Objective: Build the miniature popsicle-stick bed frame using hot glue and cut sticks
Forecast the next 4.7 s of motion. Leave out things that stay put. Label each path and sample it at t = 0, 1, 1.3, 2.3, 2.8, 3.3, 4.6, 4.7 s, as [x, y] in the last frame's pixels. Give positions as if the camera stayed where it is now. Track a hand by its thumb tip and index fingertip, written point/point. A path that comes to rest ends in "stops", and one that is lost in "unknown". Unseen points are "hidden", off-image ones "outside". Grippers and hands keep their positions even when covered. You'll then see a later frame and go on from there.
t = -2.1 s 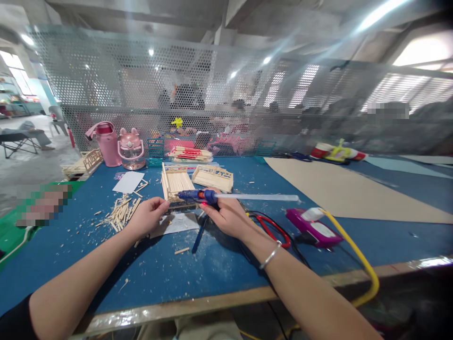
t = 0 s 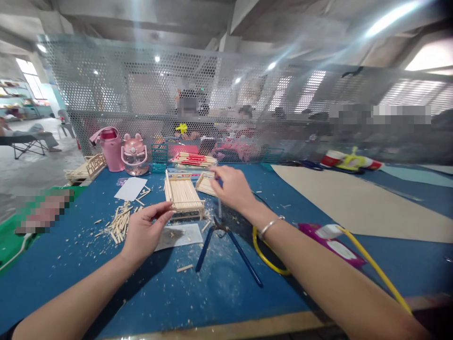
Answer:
miniature wooden stick bed frame: [183, 194] [183, 194] [183, 194] [183, 194] [181, 195] [192, 202] stops
right hand: [212, 181]/[209, 175] [181, 215]/[183, 218] [180, 208]/[180, 210] [181, 210]/[181, 213] [192, 200]/[188, 204] [205, 204]/[196, 193] [208, 205]/[205, 202] [209, 205]/[208, 203]

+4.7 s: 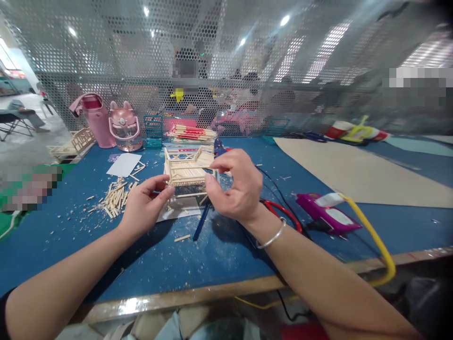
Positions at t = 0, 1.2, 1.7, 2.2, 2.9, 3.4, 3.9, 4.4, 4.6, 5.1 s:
short cut wooden stick: hidden hidden hidden hidden [199, 172] [194, 184] [201, 174] [187, 182] stops
left hand: [174, 188]/[172, 179] [166, 180]/[166, 171] [165, 178]/[165, 171] [164, 182]/[166, 174] [173, 199]/[174, 192] [174, 203]/[176, 192] [173, 199]/[173, 189] [174, 202]/[174, 191] stops
right hand: [209, 173]/[208, 170] [205, 213]/[203, 216] [207, 198]/[204, 198] [211, 185]/[205, 185] [206, 171]/[201, 174] [200, 179]/[195, 184] [218, 173]/[206, 173] [203, 187]/[192, 189] [203, 188]/[192, 190] [204, 186]/[197, 189]

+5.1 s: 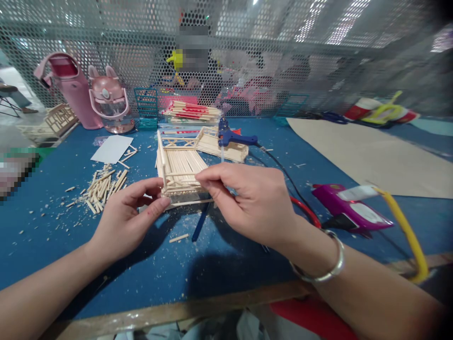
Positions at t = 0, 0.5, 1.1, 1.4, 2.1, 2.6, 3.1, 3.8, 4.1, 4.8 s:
blue hot glue gun: [229, 137] [229, 137] [229, 137] [229, 137] [229, 137] [229, 137] [229, 137] [228, 137] [225, 136] [254, 113]
miniature wooden stick bed frame: [183, 168] [183, 169] [187, 167] [175, 160] [172, 135] [170, 149] [174, 152] stops
short cut wooden stick: [183, 175] [184, 175] [250, 126] [209, 159] hidden hidden hidden hidden hidden hidden
left hand: [167, 200]/[169, 185] [168, 201]/[168, 186] [164, 191]/[164, 178] [145, 174]/[145, 161] [149, 148]/[147, 138] [150, 160]/[151, 151] [159, 172]/[161, 162] [160, 183]/[166, 170] [159, 186]/[167, 174] [156, 184]/[158, 176]
right hand: [206, 180]/[196, 183] [206, 180]/[197, 184] [267, 133]/[267, 120] [219, 160]/[212, 161] [180, 199]/[165, 194] [195, 183]/[185, 187] [215, 191]/[203, 197] [243, 150]/[236, 132] [236, 144]/[231, 135] [241, 132]/[234, 142]

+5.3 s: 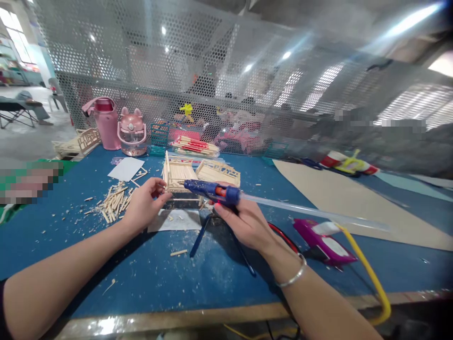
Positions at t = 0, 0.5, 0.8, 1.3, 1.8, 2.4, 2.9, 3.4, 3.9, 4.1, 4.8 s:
blue hot glue gun: [214, 192] [211, 191] [211, 191] [212, 192] [238, 159] [226, 172] stops
short cut wooden stick: hidden hidden hidden hidden hidden hidden hidden [185, 213] [186, 213] [187, 213] [180, 195]
left hand: [171, 193]/[167, 188] [173, 197]/[168, 193] [173, 197]/[168, 194] [173, 197]/[167, 194] [172, 197]/[168, 193] [156, 200]/[160, 194] [162, 197]/[162, 195] [191, 215]/[184, 226] [190, 215]/[188, 221] [191, 213]/[188, 219] [172, 197]/[168, 190]
right hand: [216, 203]/[207, 186] [211, 203]/[203, 189] [210, 203]/[202, 190] [211, 204]/[204, 190] [233, 167]/[236, 159] [222, 178]/[222, 172] [187, 228]/[182, 228] [187, 214]/[184, 219] [189, 211]/[187, 218] [189, 211]/[186, 217] [191, 197]/[188, 201]

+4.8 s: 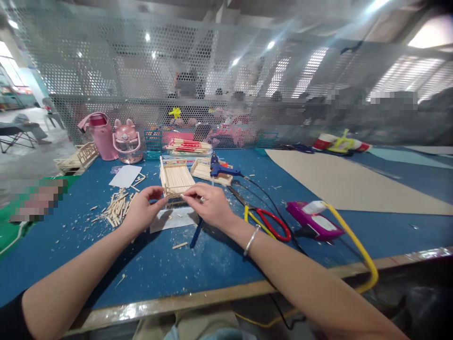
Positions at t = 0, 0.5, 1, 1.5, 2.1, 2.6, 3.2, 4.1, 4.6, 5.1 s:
right hand: [185, 195]/[183, 198] [179, 192]/[178, 196] [178, 192]/[176, 195] [193, 185]/[189, 180] [184, 187]/[183, 190] [182, 188]/[183, 191] [186, 189]/[182, 188] [172, 193]/[175, 192] [187, 186]/[181, 171] [185, 195]/[186, 195]

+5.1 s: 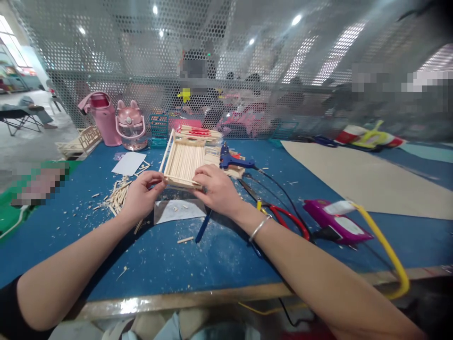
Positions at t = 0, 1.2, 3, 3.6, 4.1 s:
miniature wooden stick bed frame: [190, 161] [202, 161] [192, 166] [177, 167] [179, 169]
left hand: [166, 182]/[166, 179] [155, 170]/[150, 160] [175, 192]/[179, 181] [173, 191]/[175, 191] [173, 194]/[176, 186]
right hand: [192, 186]/[193, 187] [188, 192]/[178, 183] [205, 156]/[187, 171] [190, 205]/[187, 209] [186, 207]/[185, 209]

